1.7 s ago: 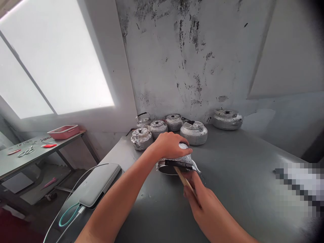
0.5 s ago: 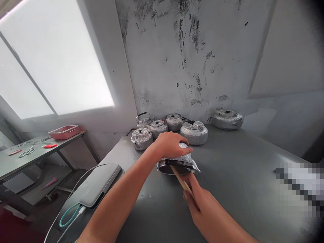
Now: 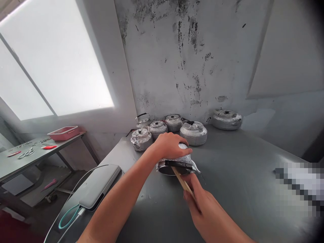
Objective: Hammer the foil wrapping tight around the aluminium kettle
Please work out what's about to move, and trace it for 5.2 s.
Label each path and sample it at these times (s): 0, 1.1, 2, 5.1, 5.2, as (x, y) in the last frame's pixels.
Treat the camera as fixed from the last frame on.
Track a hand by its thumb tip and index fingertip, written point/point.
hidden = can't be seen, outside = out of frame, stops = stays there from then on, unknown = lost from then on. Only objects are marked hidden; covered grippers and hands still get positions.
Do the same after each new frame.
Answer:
foil-wrapped lidless aluminium kettle: (176, 159) (177, 161) (175, 157) (172, 151) (173, 152)
wooden-handled hammer: (185, 185) (182, 186) (181, 183) hidden (185, 174)
left hand: (192, 150)/(188, 148) (198, 142)/(188, 149) (191, 145)/(188, 142) (188, 148)/(185, 138) (187, 148)/(185, 139)
right hand: (185, 189)/(178, 171) (182, 193)/(175, 188) (181, 189)/(183, 204) unknown

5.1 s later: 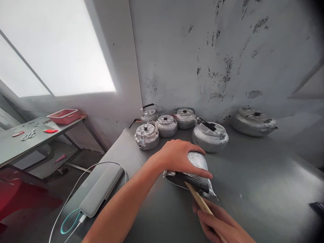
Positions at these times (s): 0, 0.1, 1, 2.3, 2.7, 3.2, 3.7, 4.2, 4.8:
wooden-handled hammer: hidden (202, 204) (205, 210) (207, 205) (206, 204) (204, 205) (203, 204) (206, 204) (206, 203)
left hand: (214, 178)/(206, 155) (213, 178)/(206, 155) (214, 162)/(205, 153) (212, 160)/(204, 151) stops

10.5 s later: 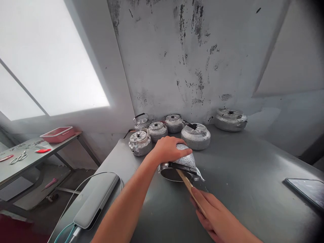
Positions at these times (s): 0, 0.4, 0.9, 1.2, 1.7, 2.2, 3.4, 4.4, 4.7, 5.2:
foil-wrapped lidless aluminium kettle: (178, 162) (178, 162) (169, 154) (171, 158) (180, 164) (182, 165) (186, 157) (170, 155) (167, 155) (177, 162)
wooden-handled hammer: (191, 189) (191, 189) (196, 178) (215, 161) (236, 145) (233, 150) (220, 159) (214, 158) (211, 168) (207, 173)
left hand: (192, 151)/(187, 147) (192, 151)/(188, 147) (168, 128)/(170, 136) (175, 146)/(172, 139) (188, 179)/(192, 153) (189, 182)/(194, 158) (182, 182)/(193, 189) unknown
right hand: (191, 187)/(193, 207) (191, 187)/(194, 207) (200, 189)/(216, 199) (215, 173)/(232, 183) (233, 158)/(252, 170) (231, 160)/(247, 171) (216, 160)/(220, 166) (214, 162)/(220, 169) (208, 170)/(216, 175) (202, 174)/(211, 180)

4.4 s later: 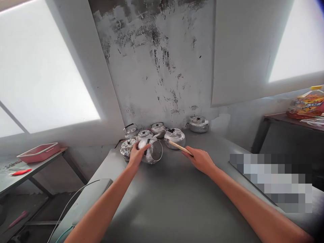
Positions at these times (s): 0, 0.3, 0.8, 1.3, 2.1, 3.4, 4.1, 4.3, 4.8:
foil-wrapped lidless aluminium kettle: (154, 151) (152, 152) (158, 155) (159, 156) (160, 156) stops
wooden-handled hammer: (184, 150) (183, 157) (181, 162) (180, 165) (179, 172) stops
right hand: (184, 152)/(189, 157) (180, 159)/(187, 162) (177, 162)/(184, 167) (174, 166)/(181, 169) (174, 171)/(181, 178) (175, 169)/(181, 178) (176, 168)/(183, 178) (175, 168)/(183, 179) (174, 168)/(184, 181)

